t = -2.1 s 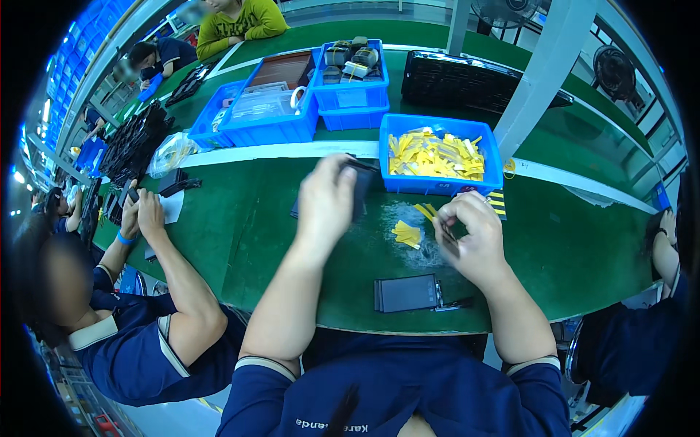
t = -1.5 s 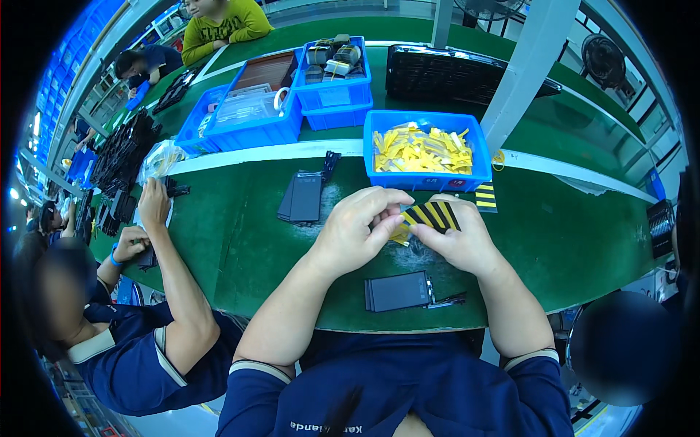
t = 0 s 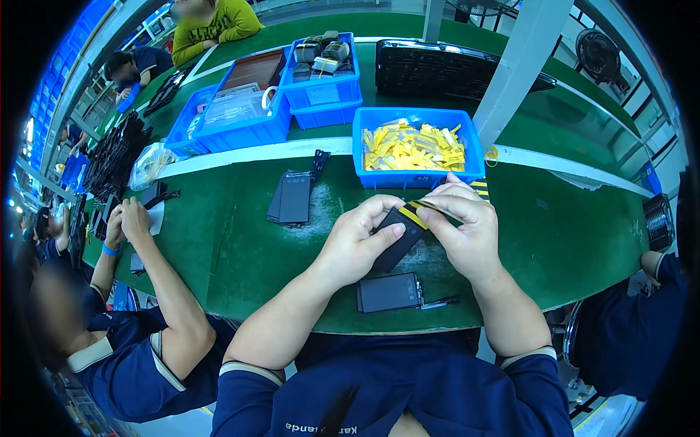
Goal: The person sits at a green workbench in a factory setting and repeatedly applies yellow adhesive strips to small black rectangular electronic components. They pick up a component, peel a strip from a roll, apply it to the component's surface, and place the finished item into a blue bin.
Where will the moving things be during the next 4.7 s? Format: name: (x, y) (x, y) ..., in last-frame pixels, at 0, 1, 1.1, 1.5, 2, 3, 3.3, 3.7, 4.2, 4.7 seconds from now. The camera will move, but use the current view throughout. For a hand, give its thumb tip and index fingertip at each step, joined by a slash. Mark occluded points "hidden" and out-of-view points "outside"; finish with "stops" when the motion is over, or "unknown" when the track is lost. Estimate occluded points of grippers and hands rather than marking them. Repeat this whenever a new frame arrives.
black sheet with yellow adhesive strips: (424, 205) (422, 223) (413, 227) (426, 236) (423, 228) (424, 216) (426, 217) (429, 220) (418, 214) (421, 207)
black phone screen with flex cable: (394, 238) (386, 235) (383, 234) (388, 235) (391, 226) (364, 204) (357, 207) (394, 231) (385, 219) (343, 209)
left hand: (400, 228)/(402, 207) (393, 221)/(394, 202) (392, 221)/(393, 202) (395, 219)/(396, 203) (394, 223)/(395, 195) (365, 196)/(362, 179) (358, 191)/(355, 173) (397, 224)/(394, 204) (390, 217)/(388, 198) (326, 175)/(321, 158)
right hand: (421, 213)/(420, 205) (420, 222)/(426, 209) (424, 221)/(425, 207) (415, 233)/(419, 228) (423, 227)/(423, 219) (419, 224)/(427, 215) (416, 221)/(420, 204) (420, 223)/(421, 203) (412, 223)/(422, 218) (408, 222)/(415, 211)

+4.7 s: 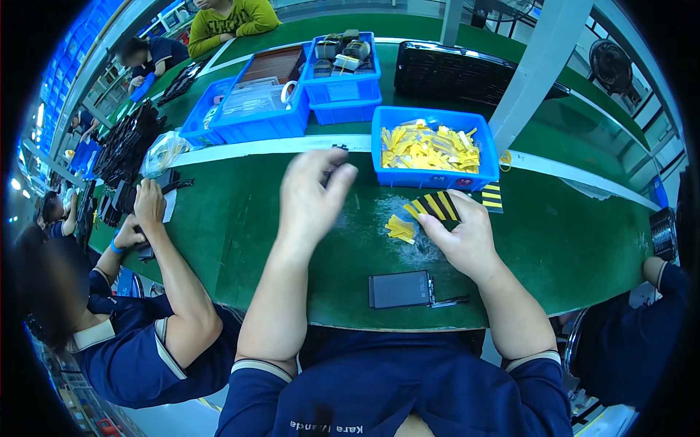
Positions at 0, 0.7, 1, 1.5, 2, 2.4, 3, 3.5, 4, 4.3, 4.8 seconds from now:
black sheet with yellow adhesive strips: (436, 206) (448, 197) (447, 198) (452, 208) (449, 208) (445, 210) (439, 210) (449, 211) (432, 222) (424, 217) (437, 216)
black phone screen with flex cable: (361, 204) (307, 191) stops
black phone screen with flex cable: (399, 290) (399, 290) (399, 290) (411, 244) (411, 237) stops
left hand: (345, 170)/(340, 154) (410, 213)/(411, 204) (413, 229)/(404, 211) (419, 239)/(417, 222) (414, 225)/(418, 211) (414, 226)/(418, 209) (408, 222)/(411, 207) (407, 218)/(408, 202) (410, 221)/(414, 197) (405, 221)/(406, 198) (409, 224)/(408, 205)
right hand: (423, 220)/(430, 209) (439, 200)/(441, 187) (440, 202)/(441, 189) (437, 211)/(439, 199) (436, 213)/(436, 207) (437, 215)/(437, 209) (436, 219)/(440, 212) (444, 219)/(448, 212) (437, 229)/(440, 222) (439, 223)/(435, 207) (436, 218)/(440, 208)

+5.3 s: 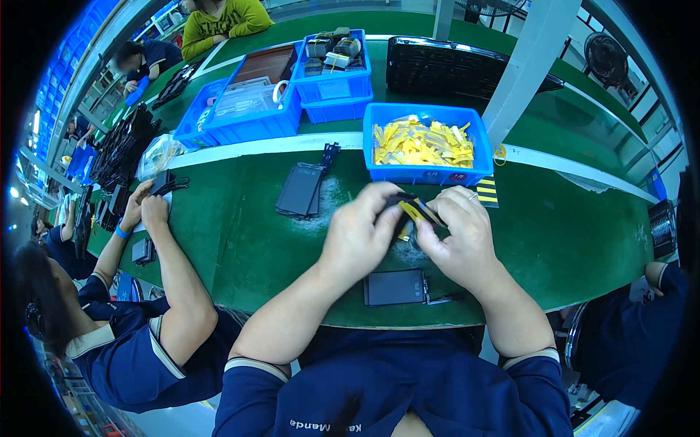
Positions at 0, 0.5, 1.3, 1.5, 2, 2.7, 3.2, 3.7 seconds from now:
black sheet with yellow adhesive strips: (424, 213) (421, 202) (438, 198) (434, 198) (435, 205) (434, 207) (427, 203) (439, 208)
black phone screen with flex cable: (396, 212) (358, 203) (299, 190) stops
black phone screen with flex cable: (394, 287) (394, 287) (394, 287) (401, 287) (402, 236) (401, 236) (398, 229) (398, 228)
left hand: (396, 209)/(393, 190) (336, 167)/(333, 150) (405, 232)/(397, 214) (408, 296)/(408, 267) (409, 230)/(408, 207) (408, 232)/(410, 210) (403, 220)/(404, 199) (400, 217)/(401, 201)
right hand: (423, 221)/(431, 213) (419, 217)/(426, 210) (436, 199)/(440, 190) (434, 199)/(437, 190) (428, 209)/(428, 202) (425, 210)/(430, 203) (429, 215)/(433, 205) (434, 215)/(437, 211)

